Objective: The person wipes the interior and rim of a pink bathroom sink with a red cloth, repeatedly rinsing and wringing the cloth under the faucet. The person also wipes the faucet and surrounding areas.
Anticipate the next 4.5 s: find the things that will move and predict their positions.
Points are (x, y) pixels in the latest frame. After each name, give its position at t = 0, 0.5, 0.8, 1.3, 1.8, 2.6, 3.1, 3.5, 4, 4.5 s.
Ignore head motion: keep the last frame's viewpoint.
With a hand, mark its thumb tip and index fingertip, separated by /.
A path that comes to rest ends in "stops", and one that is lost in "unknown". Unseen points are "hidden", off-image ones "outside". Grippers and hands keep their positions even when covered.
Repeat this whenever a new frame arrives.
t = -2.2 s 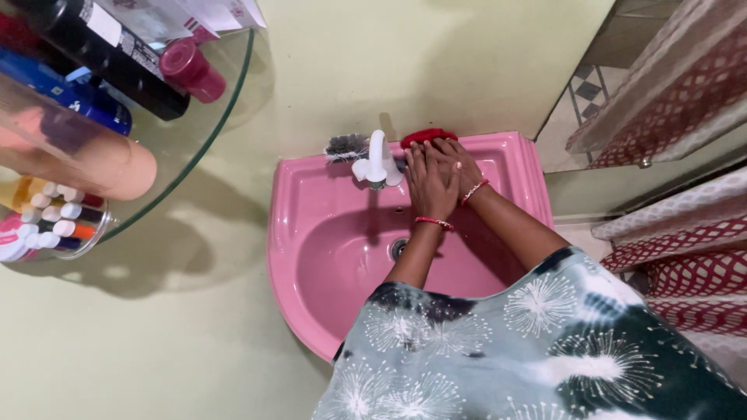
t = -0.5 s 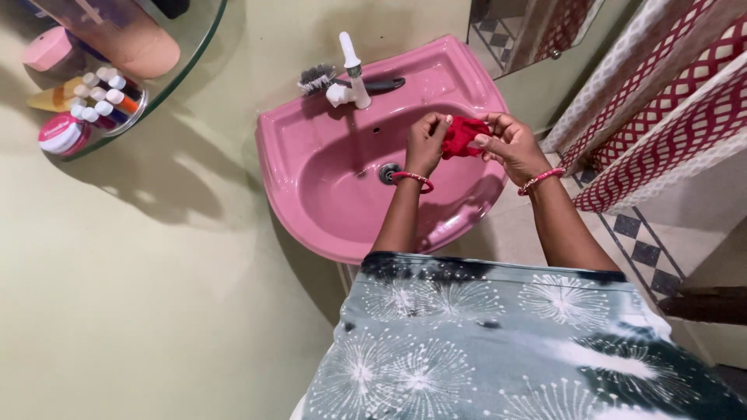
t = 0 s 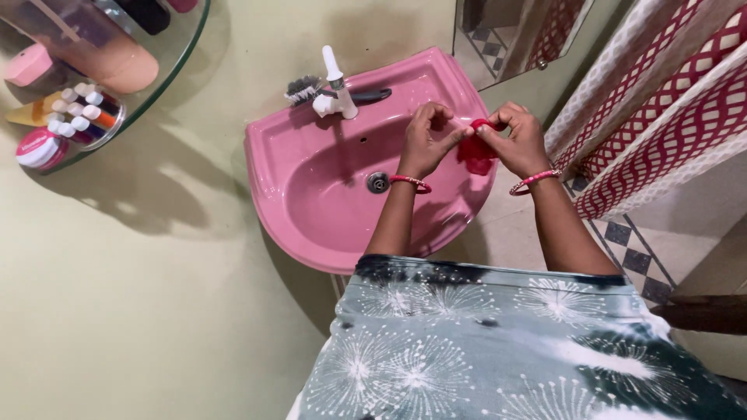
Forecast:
red cloth: (476, 149) (497, 101) (505, 97) (496, 73) (471, 55) (438, 63) (440, 68) (445, 76) (441, 64) (441, 63)
left hand: (467, 130)/(447, 120) (456, 89)/(454, 81) (467, 93)/(457, 82) (452, 42)/(446, 41) (425, 39)/(418, 42) (441, 103)/(432, 87) (440, 120)/(433, 108) (437, 124)/(430, 103) (459, 114)/(442, 101) (459, 109)/(436, 85)
right hand: (482, 129)/(489, 129) (499, 82)/(516, 87) (507, 69)/(513, 71) (507, 72)/(505, 72) (495, 29)/(493, 27) (430, 81)/(426, 74) (430, 103)/(430, 83) (436, 122)/(437, 97) (434, 93)/(432, 73) (438, 77)/(439, 55)

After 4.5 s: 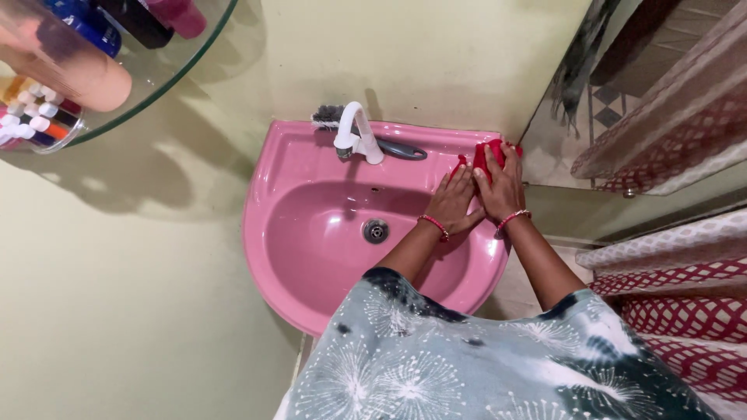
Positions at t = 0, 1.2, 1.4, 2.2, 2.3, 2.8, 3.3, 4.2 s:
red cloth: (486, 155) (485, 155) (489, 158) (485, 160) (485, 160) (482, 223) (471, 299) (439, 323)
left hand: (485, 211)/(474, 172) (485, 209)/(472, 166) (486, 206)/(474, 162) (482, 203)/(478, 170) (484, 204)/(478, 173) (477, 279)/(480, 245) (437, 323)/(440, 306) (410, 354)/(414, 330)
right hand: (475, 172)/(487, 147) (492, 159)/(511, 141) (494, 166)/(511, 146) (483, 176)/(480, 158) (486, 178)/(479, 160) (478, 257)/(486, 226) (461, 316)/(483, 288) (454, 285)/(494, 269)

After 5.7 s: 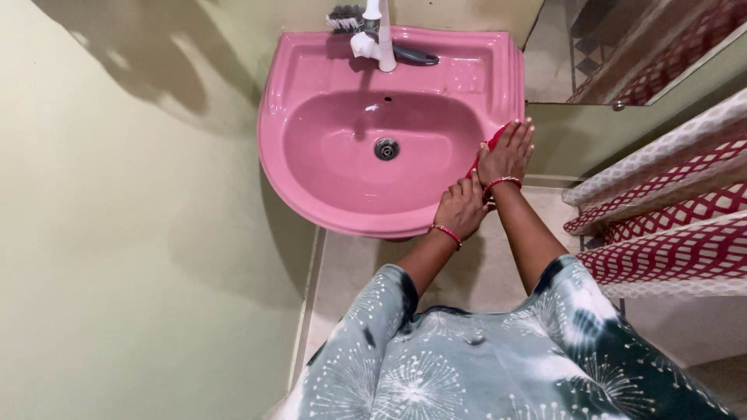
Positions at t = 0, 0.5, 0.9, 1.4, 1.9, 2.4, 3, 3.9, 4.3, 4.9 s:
red cloth: (486, 153) (480, 165) (475, 154) (478, 166) (482, 153) (464, 185) (468, 157) (468, 150) (472, 153) (469, 144)
left hand: (492, 209)/(471, 170) (481, 212)/(467, 169) (481, 209)/(462, 170) (480, 212)/(462, 175) (483, 205)/(479, 174) (453, 230)/(461, 206) (479, 206)/(466, 166) (484, 200)/(468, 160) stops
right hand: (482, 145)/(515, 121) (475, 156)/(485, 131) (463, 138)/(479, 98) (476, 146)/(515, 114) (486, 119)/(519, 91) (474, 183)/(496, 157) (475, 130)/(513, 104) (456, 129)/(464, 95) (466, 144)/(483, 112) (457, 126)/(475, 90)

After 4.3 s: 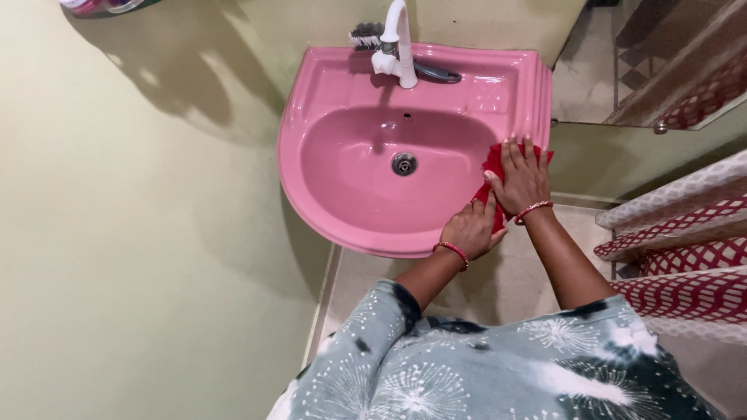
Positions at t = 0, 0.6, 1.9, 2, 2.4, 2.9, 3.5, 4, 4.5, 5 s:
red cloth: (493, 183) (491, 173) (502, 176) (502, 173) (494, 188) (458, 240) (475, 225) (501, 181) stops
left hand: (505, 233)/(488, 190) (508, 230)/(491, 189) (508, 230)/(495, 189) (508, 231)/(495, 189) (505, 232)/(493, 191) (445, 271)/(444, 232) (460, 282)/(471, 242) (492, 239)/(507, 207) (493, 240)/(500, 199) (503, 245)/(497, 199)
right hand: (487, 173)/(507, 140) (479, 153)/(500, 117) (513, 150)/(558, 129) (517, 142)/(560, 117) (503, 174)/(506, 150) (471, 228)/(492, 205) (486, 202)/(529, 180) (502, 166)/(511, 125) (499, 171)/(520, 131) (510, 156)/(557, 130)

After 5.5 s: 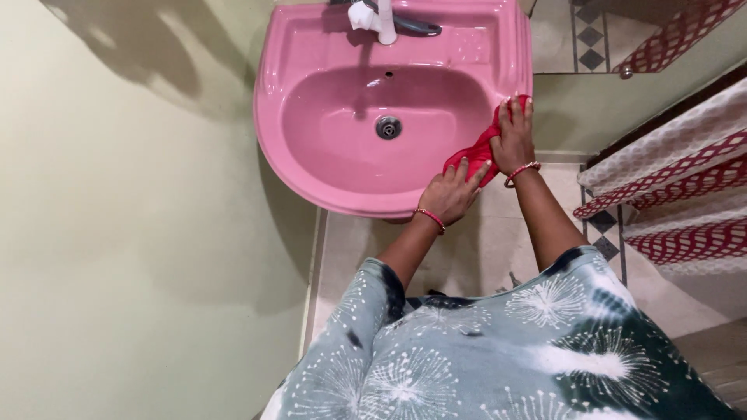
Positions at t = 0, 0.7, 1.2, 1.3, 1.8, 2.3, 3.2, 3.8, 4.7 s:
red cloth: (480, 152) (428, 201) (459, 177) (468, 168) (477, 147) (471, 161) (419, 201) (367, 205) (340, 179)
left hand: (478, 192)/(487, 161) (415, 219)/(404, 190) (460, 208)/(444, 174) (472, 205)/(456, 169) (487, 185)/(467, 155) (468, 199)/(462, 165) (402, 223)/(399, 193) (371, 223)/(362, 192) (339, 178)/(320, 157)
right hand: (497, 136)/(503, 102) (439, 202)/(459, 176) (477, 149)/(515, 126) (485, 140)/(521, 113) (487, 118)/(534, 81) (494, 131)/(527, 136) (436, 198)/(477, 208) (371, 220)/(370, 196) (352, 201)/(349, 169)

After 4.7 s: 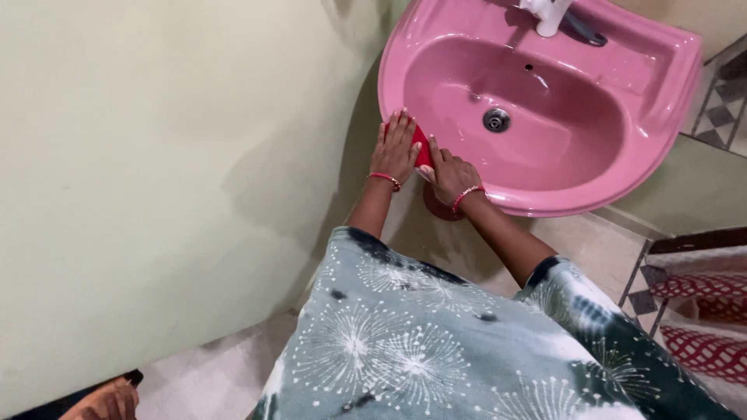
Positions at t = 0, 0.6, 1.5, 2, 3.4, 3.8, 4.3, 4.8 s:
red cloth: (420, 145) (403, 125) (390, 27) (406, 17) outside (430, 0) (416, 1) outside
left hand: (419, 144)/(411, 117) (425, 130)/(382, 118) (407, 46)/(384, 11) (422, 25)/(400, 1) (420, 12)/outside outside (411, 19)/outside (434, 8)/outside
right hand: (423, 169)/(433, 139) (436, 157)/(434, 136) (401, 65)/(394, 60) (413, 52)/(418, 42) (426, 1)/(432, 5) (426, 1)/outside (425, 8)/(434, 16) (428, 4)/(436, 2)

